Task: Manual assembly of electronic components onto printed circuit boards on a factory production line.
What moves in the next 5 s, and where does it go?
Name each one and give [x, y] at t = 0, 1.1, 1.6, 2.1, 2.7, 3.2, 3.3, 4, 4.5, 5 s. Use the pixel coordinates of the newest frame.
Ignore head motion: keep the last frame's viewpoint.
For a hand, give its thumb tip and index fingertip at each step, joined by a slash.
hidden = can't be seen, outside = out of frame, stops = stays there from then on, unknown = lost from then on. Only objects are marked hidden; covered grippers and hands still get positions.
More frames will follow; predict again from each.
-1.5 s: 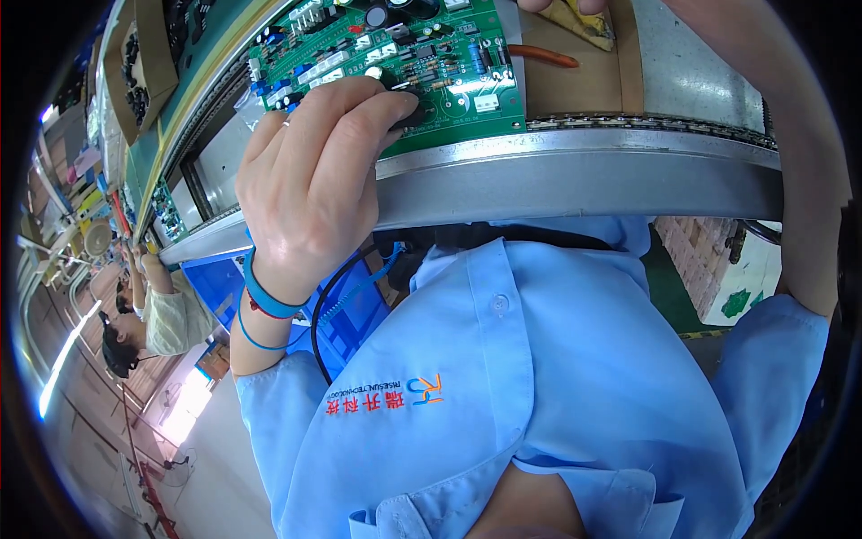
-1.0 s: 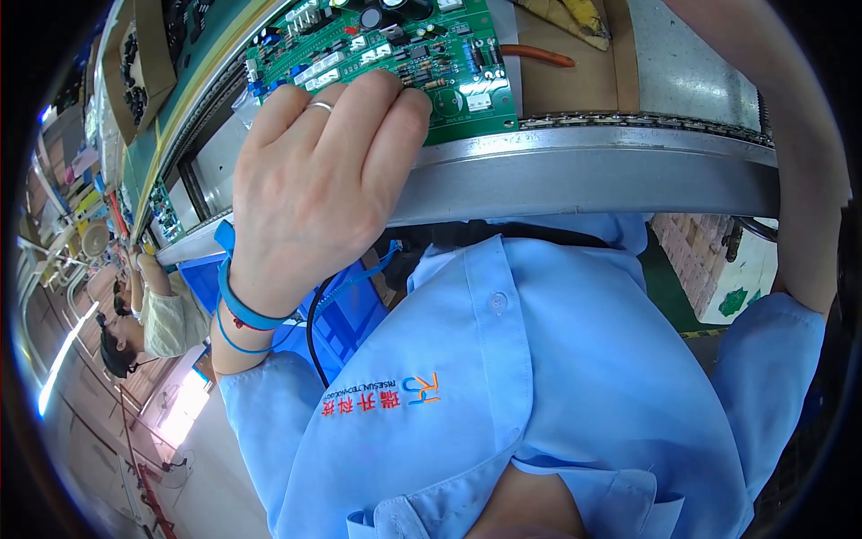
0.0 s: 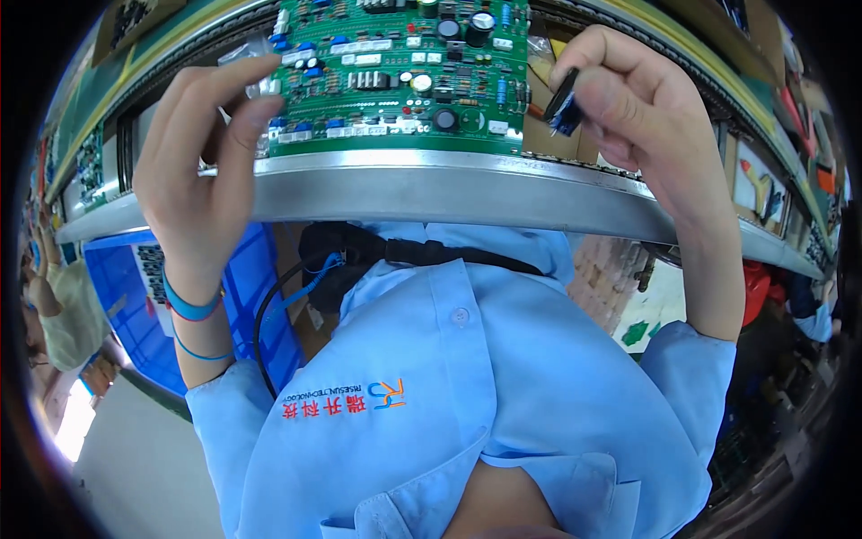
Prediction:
green circuit board: [397, 61] [386, 59] [464, 56] [481, 65] stops
large black electrolytic capacitor: [566, 102] [506, 114] [577, 135] stops
handful of black metal-tab transistors: hidden hidden hidden hidden hidden hidden hidden hidden [650, 17] [666, 6]
left hand: [271, 97]/[271, 64] [252, 108]/[261, 104] [350, 118]/[334, 107] unknown
right hand: [581, 90]/[559, 77] [496, 137]/[515, 113] outside outside unknown

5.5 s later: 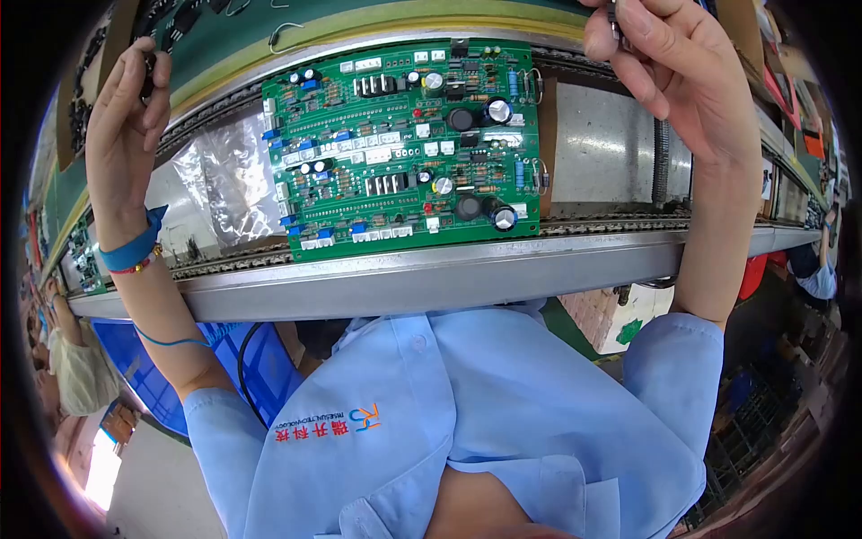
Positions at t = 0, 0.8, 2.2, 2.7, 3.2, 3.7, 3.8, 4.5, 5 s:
handful of black cylindrical inductors: [148, 74] [148, 77] [143, 79] [144, 75] hidden hidden hidden hidden [163, 63]
left hand: [124, 70]/[162, 39] [127, 73]/[164, 39] [123, 73]/[158, 43] [126, 69]/[160, 38] [174, 24]/[200, 24] [215, 15]/[243, 13] [215, 15]/[246, 13] [149, 53]/[192, 42] [141, 59]/[185, 33]
right hand: outside [629, 5]/[594, 8] [621, 1]/[584, 6] [613, 11]/[579, 15] [655, 36]/[634, 35] [652, 23]/[642, 25] [649, 24]/[639, 28] [617, 4]/[603, 26] [605, 59]/[566, 77]

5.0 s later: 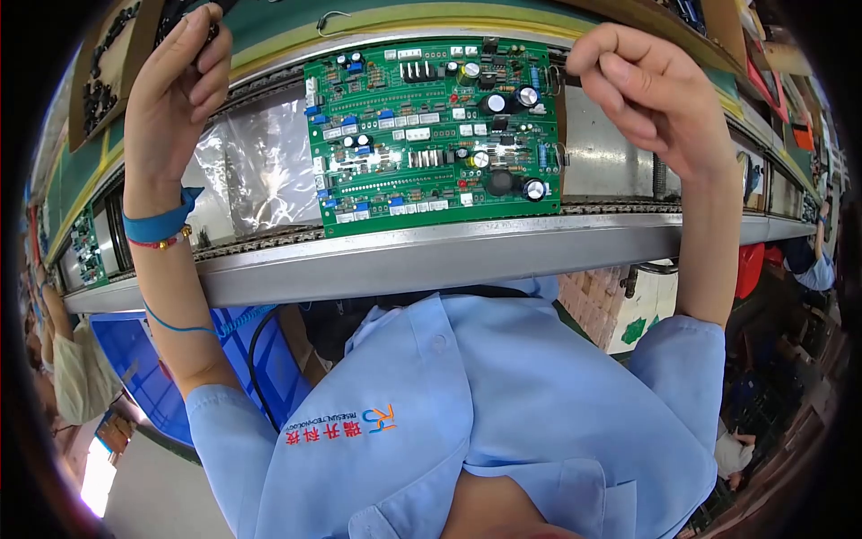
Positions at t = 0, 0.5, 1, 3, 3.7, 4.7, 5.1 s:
handful of black cylindrical inductors: [209, 34] [201, 51] [213, 41] [456, 12] outside hidden hidden
handful of black metal-tab transistors: hidden [505, 153] [502, 160] hidden hidden [538, 153] [509, 161]
black three-legged transistor: [490, 46] [490, 46] [490, 46] [496, 32] [510, 19] [498, 17] hidden
left hand: [189, 25]/[232, 9] [183, 28]/[225, 12] [192, 28]/[235, 13] [485, 29]/[468, 25] [502, 10]/[475, 12] [494, 3]/[467, 7] [480, 4]/[455, 9]
right hand: [610, 53]/[579, 70] [519, 149]/[521, 143] [522, 167]/[523, 150] [566, 113]/[565, 102] [555, 121]/[555, 111] [559, 143]/[557, 136] [529, 159]/[527, 150]

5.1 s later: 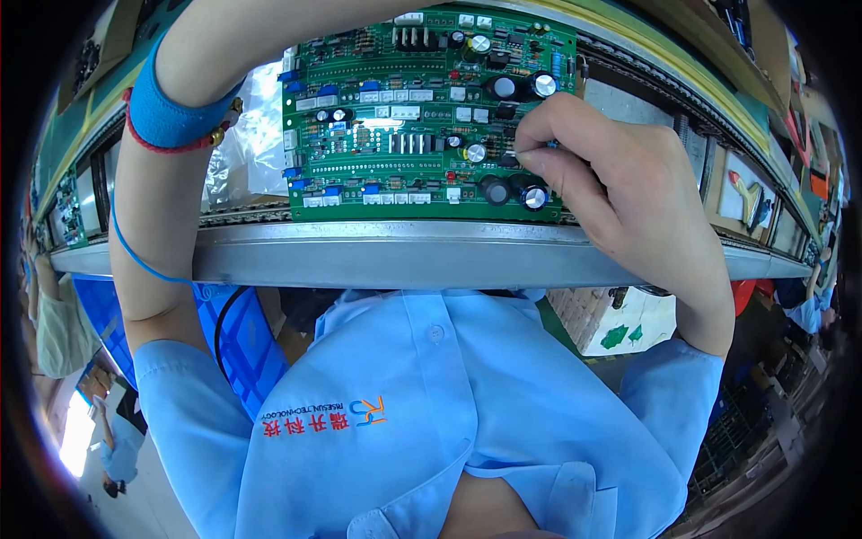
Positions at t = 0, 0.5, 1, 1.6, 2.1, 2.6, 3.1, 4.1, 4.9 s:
large black electrolytic capacitor: [541, 86] [541, 86] [541, 86] [541, 86] [541, 86] [541, 86] [541, 86] [519, 68] [521, 78]
handful of black metal-tab transistors: [516, 158] [508, 154] [511, 151] [504, 165] [498, 163] [657, 138] [645, 125] hidden [657, 129]
black three-legged transistor: hidden hidden hidden outside outside [518, 1] [516, 3] [511, 8] [528, 8]
right hand: [540, 159]/[540, 148] [529, 155]/[528, 144] [528, 152]/[524, 141] [531, 166]/[532, 162] [526, 167]/[531, 162] [579, 125]/[573, 111] [574, 113]/[568, 102] [545, 135]/[547, 118] [599, 104]/[600, 96]

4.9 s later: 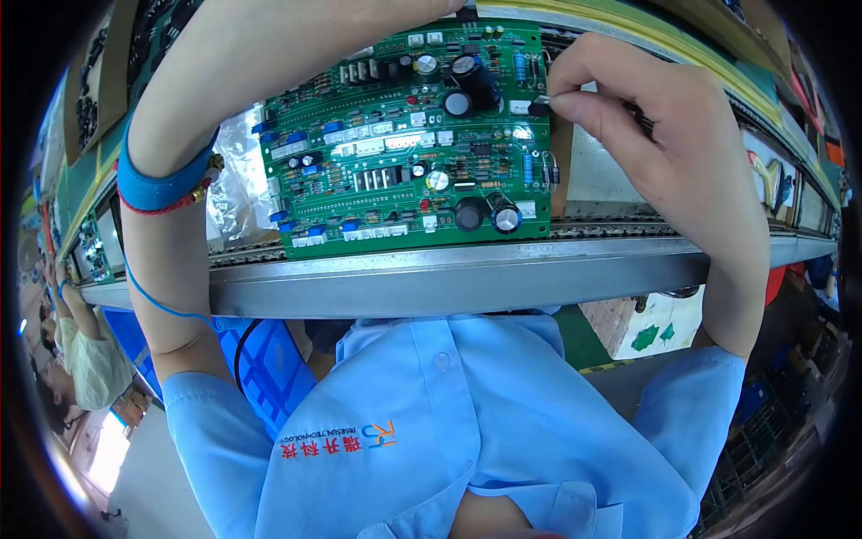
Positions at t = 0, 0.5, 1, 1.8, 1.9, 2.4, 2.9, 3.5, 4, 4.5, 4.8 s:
large black electrolytic capacitor: [473, 77] [473, 77] [473, 77] [473, 77] [473, 77] [470, 84] [487, 105] [496, 99] stops
handful of black cylindrical inductors: hidden hidden hidden hidden hidden [401, 84] [272, 64] [155, 74] hidden hidden hidden
handful of black metal-tab transistors: [638, 119] [676, 107] [715, 97] [693, 103] [691, 100] [688, 90] [686, 88] hidden hidden hidden hidden
black three-legged transistor: [467, 13] [495, 18] [527, 30] [518, 31] stops
left hand: outside/[428, 3] outside [521, 13]/[486, 9] [500, 18]/[490, 6] [504, 22]/[491, 10] [454, 94]/[451, 51] [461, 125]/[456, 83] [156, 20]/outside [171, 11]/outside [174, 8]/[218, 7] [183, 5]/[219, 14]
right hand: [568, 101]/[567, 93] [547, 125]/[553, 115] [614, 64]/[623, 63] [627, 79]/[632, 74] [624, 76]/[629, 75] [619, 65]/[627, 66] [621, 59]/[629, 57] [674, 78]/[651, 86] outside outside outside

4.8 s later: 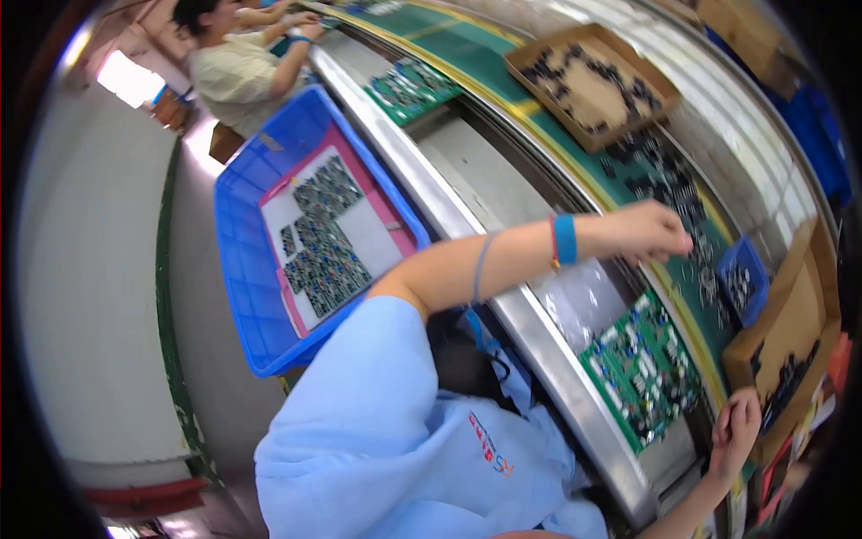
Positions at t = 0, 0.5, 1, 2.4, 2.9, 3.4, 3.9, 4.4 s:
handful of black cylindrical inductors: hidden hidden [642, 230] [650, 246] [653, 239] [654, 239] [664, 257] [673, 336]
handful of black metal-tab transistors: hidden hidden hidden [725, 384] [720, 383] [715, 382] [718, 394] [721, 406]
left hand: [691, 246]/[679, 259] [679, 243]/[671, 248] [659, 219]/[654, 235] [669, 236]/[662, 251] [667, 230]/[662, 244] [669, 227]/[668, 242] [666, 252]/[668, 252] [679, 330]/[673, 324]
right hand: [742, 398]/[735, 405] [747, 395]/[738, 380] [750, 404]/[737, 408] [707, 371]/[712, 359] [706, 372]/[714, 357] [701, 372]/[712, 359] [702, 371]/[712, 361] [713, 405]/[713, 392]

